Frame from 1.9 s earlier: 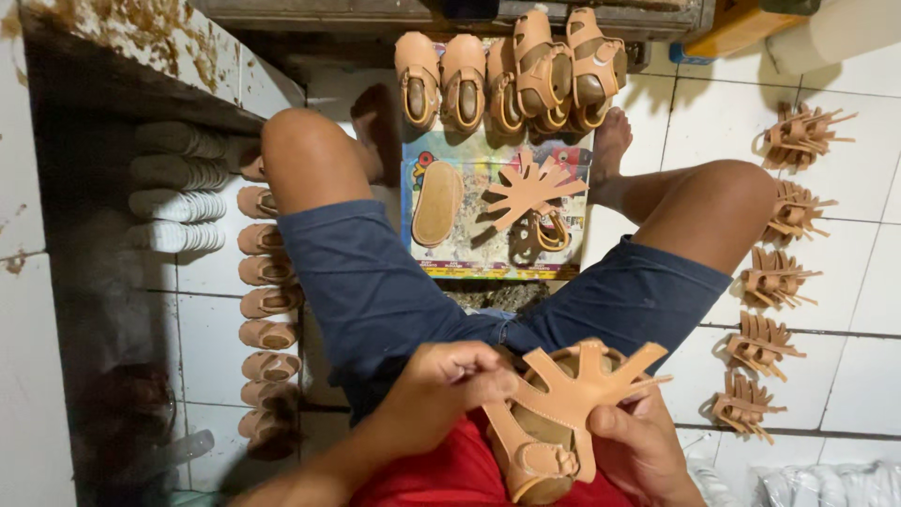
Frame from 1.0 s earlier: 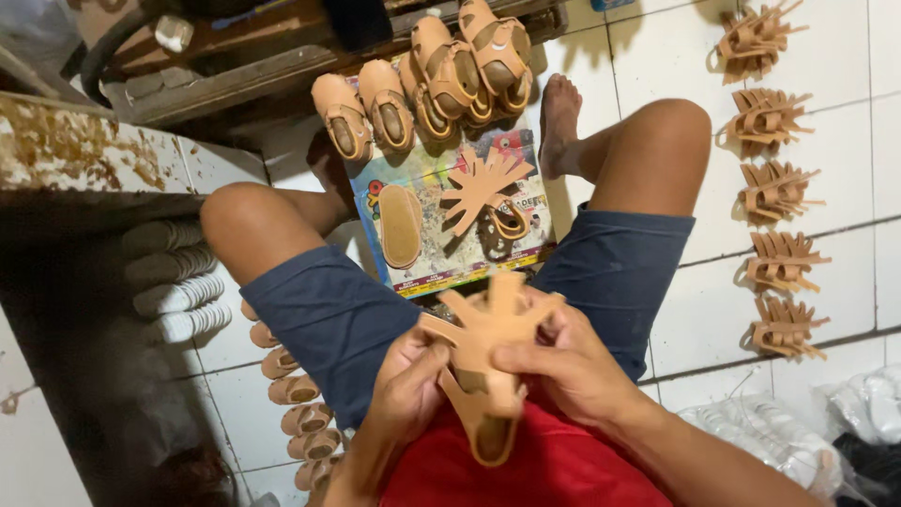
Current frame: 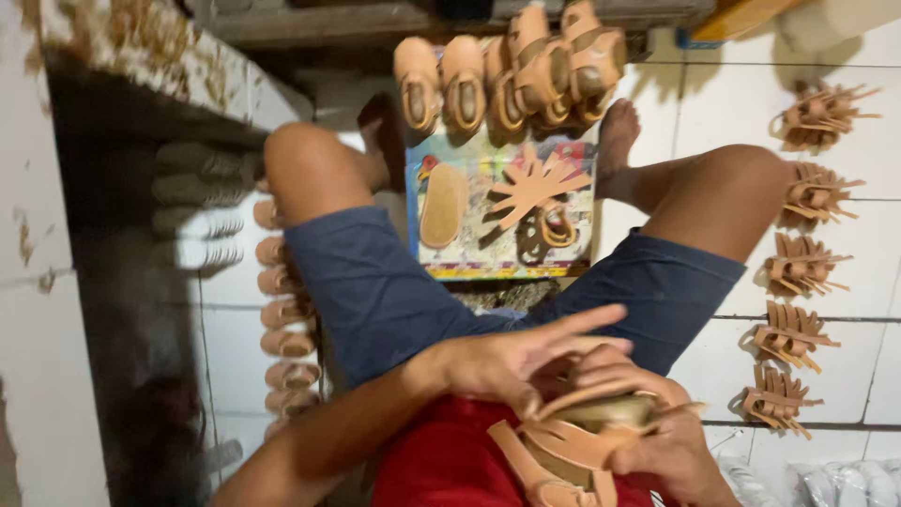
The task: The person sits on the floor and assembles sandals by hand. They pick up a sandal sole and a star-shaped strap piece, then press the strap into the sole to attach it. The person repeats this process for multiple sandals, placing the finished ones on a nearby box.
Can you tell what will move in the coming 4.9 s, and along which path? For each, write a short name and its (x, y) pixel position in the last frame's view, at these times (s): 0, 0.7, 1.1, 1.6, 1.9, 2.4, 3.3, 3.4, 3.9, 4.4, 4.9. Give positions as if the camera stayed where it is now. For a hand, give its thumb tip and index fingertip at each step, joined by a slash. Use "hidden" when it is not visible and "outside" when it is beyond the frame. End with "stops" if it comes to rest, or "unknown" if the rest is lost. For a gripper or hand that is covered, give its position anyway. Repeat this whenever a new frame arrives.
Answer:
tan sandal on a shoe last: (577, 444) (525, 408) (527, 406) (526, 414) (520, 411) (520, 416) (529, 452) (532, 447) (522, 456) (519, 433) (493, 406)
left hand: (548, 416)/(608, 311) (521, 395)/(515, 355) (526, 400)/(525, 354) (533, 415)/(527, 354) (520, 413)/(513, 363) (520, 411)/(515, 367) (523, 481)/(513, 432) (522, 485)/(520, 440) (510, 483)/(506, 440) (516, 449)/(506, 405) (469, 397)/(469, 346)
right hand: (613, 456)/(580, 371) (556, 364)/(538, 306) (537, 334)/(546, 343) (535, 345)/(549, 351) (548, 344)/(544, 329) (555, 368)/(544, 353) (565, 446)/(556, 423) (568, 452)/(558, 420) (567, 469)/(548, 433) (561, 422)/(542, 392) (561, 377)/(519, 324)

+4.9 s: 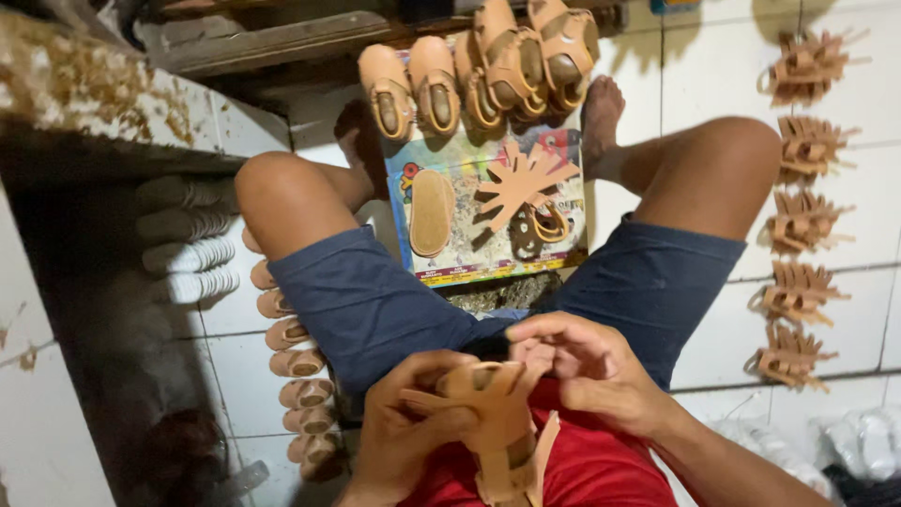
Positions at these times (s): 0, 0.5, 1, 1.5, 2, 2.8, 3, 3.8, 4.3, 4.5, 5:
tan sandal on a shoe last: (498, 427) (492, 434) (513, 463) (521, 423) (522, 437) (552, 426) (557, 429) (551, 437) (545, 438) (551, 457) (517, 383)
left hand: (473, 419)/(469, 363) (460, 428)/(462, 370) (496, 487)/(504, 423) (511, 417)/(508, 365) (517, 438)/(516, 382) (557, 419)/(522, 370) (517, 409)/(520, 396) (516, 411)/(530, 390) (529, 383)/(533, 389) (538, 423)/(576, 392) (512, 362)/(524, 327)
right hand: (563, 392)/(516, 338) (519, 370)/(518, 378) (542, 442)/(446, 342) (573, 376)/(558, 350) (550, 366)/(546, 381) (584, 419)/(569, 336) (591, 416)/(575, 359) (579, 431)/(566, 324) (578, 452)/(580, 296) (586, 477)/(583, 307) (536, 366)/(542, 261)

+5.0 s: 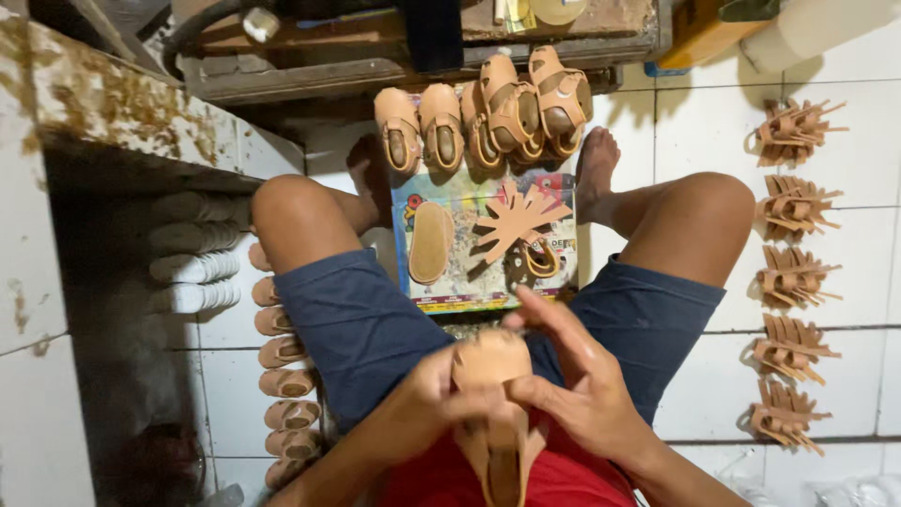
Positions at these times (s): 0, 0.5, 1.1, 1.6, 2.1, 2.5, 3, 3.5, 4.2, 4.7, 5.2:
tan sandal on a shoe last: (496, 408) (491, 292) (493, 315) (506, 297) (533, 219) (498, 195) (363, 265) (373, 266) (370, 264) (382, 260) (373, 264)
left hand: (491, 388)/(507, 356) (466, 279)/(479, 264) (510, 372)/(488, 281) (470, 295)/(486, 263) (540, 272)/(524, 250) (475, 252)/(453, 240) (365, 271)/(348, 260) (370, 267)/(354, 257) stops
right hand: (513, 392)/(525, 293) (516, 351)/(547, 282) (538, 364)/(555, 324) (541, 345)/(560, 297) (588, 253)/(578, 224) (520, 259)/(521, 248) (369, 268)/(364, 246) (367, 249)/(371, 237) (365, 252)/(374, 236) (384, 214)/(372, 200) (368, 255)/(372, 237)

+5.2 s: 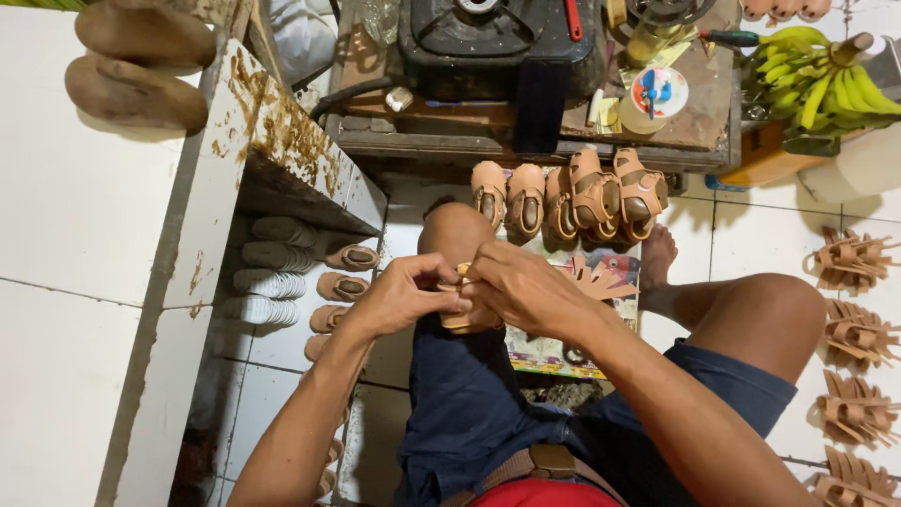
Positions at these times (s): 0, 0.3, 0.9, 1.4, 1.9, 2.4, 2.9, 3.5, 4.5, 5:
tan sandal on a shoe last: (470, 301) (473, 305) (465, 305) (478, 307) (484, 333) (483, 334) (528, 331) (539, 301) (544, 334) (499, 304)
left hand: (463, 303)/(456, 290) (463, 302)/(453, 294) (462, 306)/(455, 293) (469, 337)/(460, 314) (474, 364)/(457, 354) (473, 370)/(452, 359) (489, 365)/(475, 359) (500, 333)/(552, 318) (497, 346)/(541, 348) (482, 339)/(457, 329)
right hand: (471, 292)/(475, 278) (472, 274)/(473, 271) (469, 297)/(478, 286) (477, 326)/(484, 265) (480, 361)/(486, 308) (472, 320)/(474, 309) (548, 287)/(508, 263) (516, 254)/(507, 270) (538, 298)/(559, 280) (522, 315)/(519, 262)

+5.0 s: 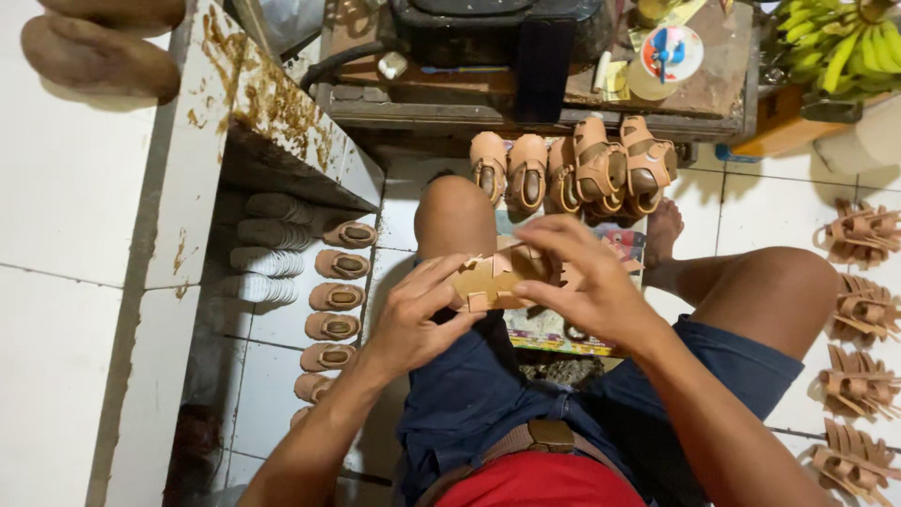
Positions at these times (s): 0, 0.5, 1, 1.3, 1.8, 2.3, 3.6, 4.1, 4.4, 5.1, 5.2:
tan sandal on a shoe last: (496, 282) (487, 289) (486, 298) (504, 286) (490, 290) (489, 296) (562, 262) (553, 348) (551, 395) (556, 395) (566, 357)
left hand: (479, 317)/(452, 308) (472, 313)/(451, 303) (471, 316)/(450, 307) (469, 315)/(446, 306) (468, 314)/(448, 302) (476, 320)/(464, 305) (557, 303)/(553, 239) (553, 355)/(554, 313) (543, 368)/(558, 348) (574, 369)/(569, 357) (578, 356)/(569, 312)
right hand: (520, 293)/(517, 237) (480, 273)/(475, 256) (502, 287)/(476, 270) (518, 254)/(488, 242) (479, 272)/(474, 255) (500, 309)/(484, 292) (575, 302)/(581, 252) (586, 346)/(571, 309) (597, 368)/(572, 335) (588, 371)/(582, 355) (603, 374)/(601, 348)

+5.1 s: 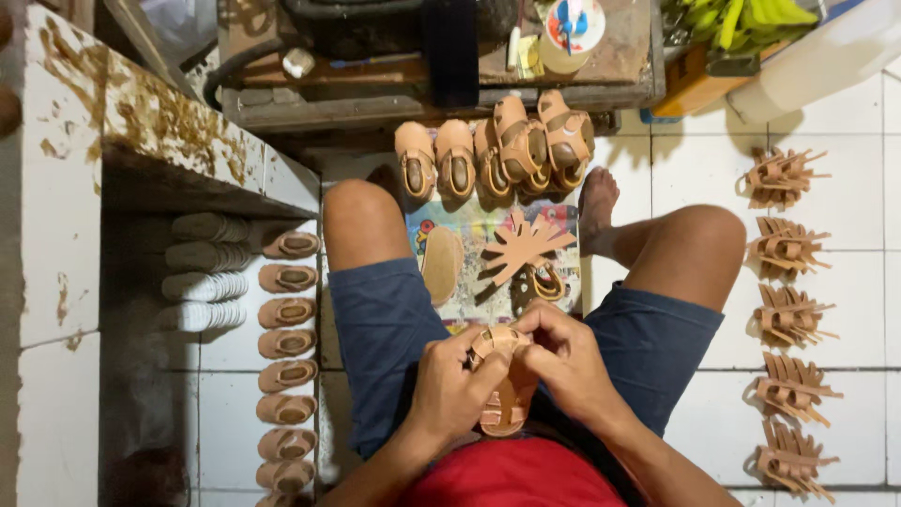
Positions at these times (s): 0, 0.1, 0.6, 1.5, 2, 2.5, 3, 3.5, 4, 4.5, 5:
tan sandal on a shoe last: (503, 377) (504, 339) (487, 271) (504, 304) (521, 332) (459, 250) (472, 138) (469, 144) stops
star-shaped strap piece: (525, 245) (525, 245) (525, 245) (525, 245) (525, 245) (525, 245) (538, 239) (530, 243) (518, 242) (518, 239) (526, 225)
brown wooden shoe last: outside outside outside outside outside outside outside outside outside outside (523, 288)
left hand: (504, 352)/(502, 341) (498, 342)/(489, 298) (435, 234)/(498, 221) (477, 268)/(523, 260) (529, 375)/(510, 292) (480, 259)/(456, 207) (531, 120)/(477, 88) (400, 207)/(392, 187) outside outside (480, 268)/(466, 247)
right hand: (524, 350)/(517, 335) (534, 353)/(529, 327) (538, 343)/(552, 305) (558, 308)/(553, 298) (557, 320)/(541, 295) (561, 270)/(556, 242) (555, 259)/(555, 240) (541, 269)/(541, 262) (520, 258)/(515, 250) (506, 265)/(505, 255) (538, 267)/(509, 265)

